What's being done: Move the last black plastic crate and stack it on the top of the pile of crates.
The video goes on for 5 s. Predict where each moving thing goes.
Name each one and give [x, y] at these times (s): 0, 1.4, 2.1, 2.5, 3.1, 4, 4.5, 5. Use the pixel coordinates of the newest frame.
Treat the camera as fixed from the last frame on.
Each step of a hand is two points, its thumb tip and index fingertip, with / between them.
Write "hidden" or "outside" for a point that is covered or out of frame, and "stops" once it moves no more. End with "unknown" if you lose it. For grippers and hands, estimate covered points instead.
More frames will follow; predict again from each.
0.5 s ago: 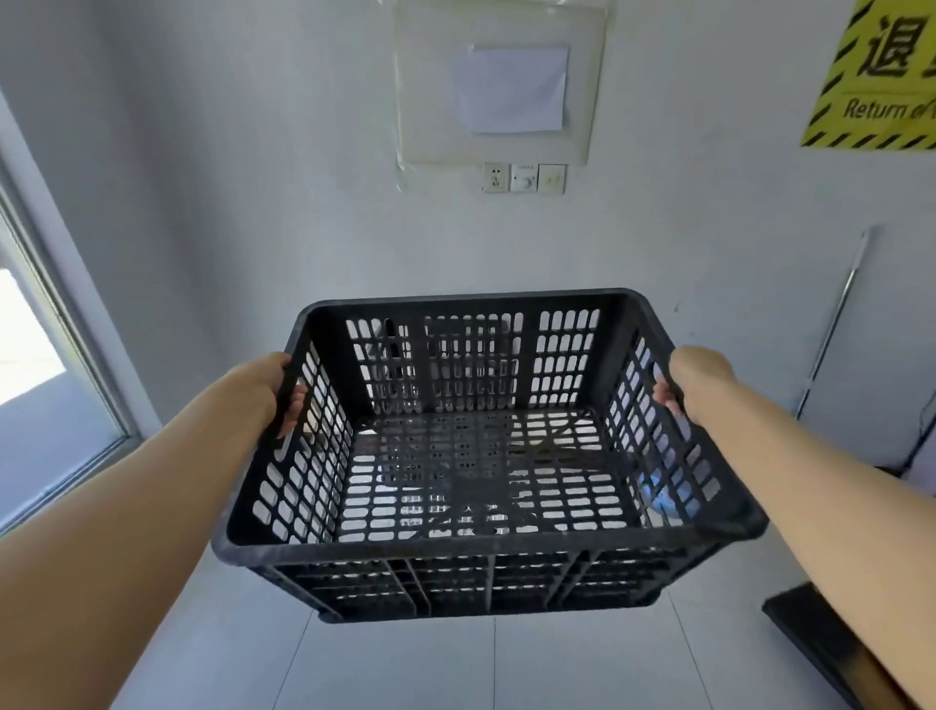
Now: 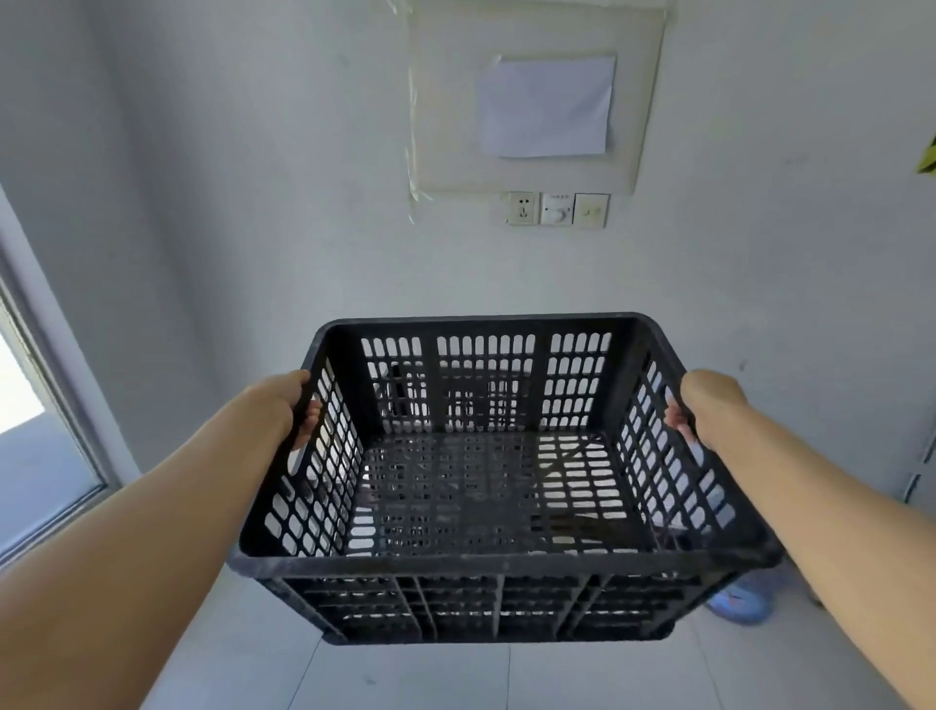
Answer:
black plastic crate: [494, 477] [464, 346] [465, 344] [466, 333] [466, 337] [463, 335] stops
left hand: [310, 374]/[313, 403] [359, 314]/[368, 321] [360, 318]/[361, 327] [452, 309]/[440, 313] [434, 346]/[437, 346] [419, 363]/[433, 332] [441, 382]/[440, 345] [409, 390]/[425, 343]
right hand: [682, 409]/[671, 411] [541, 297]/[539, 303] [528, 295]/[528, 299] [499, 298]/[507, 312] [511, 344]/[516, 315] [529, 333]/[549, 322] [529, 347]/[558, 342] [524, 351]/[548, 354]

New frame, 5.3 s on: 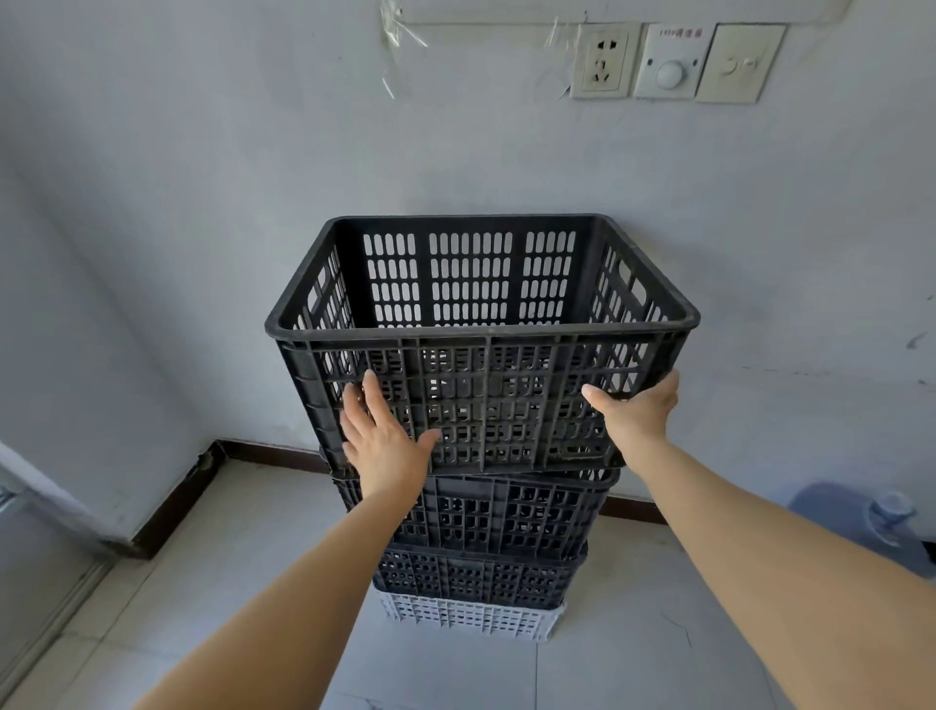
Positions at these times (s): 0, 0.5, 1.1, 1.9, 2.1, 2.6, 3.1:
black plastic crate: [480, 344] [469, 343] [473, 346] [461, 342] [461, 343] [462, 345] [454, 346]
left hand: [432, 427]/[365, 372] [411, 408]/[348, 358] [412, 411]/[353, 359] [411, 352]/[410, 308] [415, 355]/[410, 314] [399, 370]/[403, 312] [392, 371]/[398, 311]
right hand: [586, 387]/[665, 365] [567, 393]/[651, 383] [574, 401]/[669, 396] [531, 340]/[560, 335] [533, 340]/[562, 345] [523, 393]/[566, 357] [514, 388]/[556, 338]

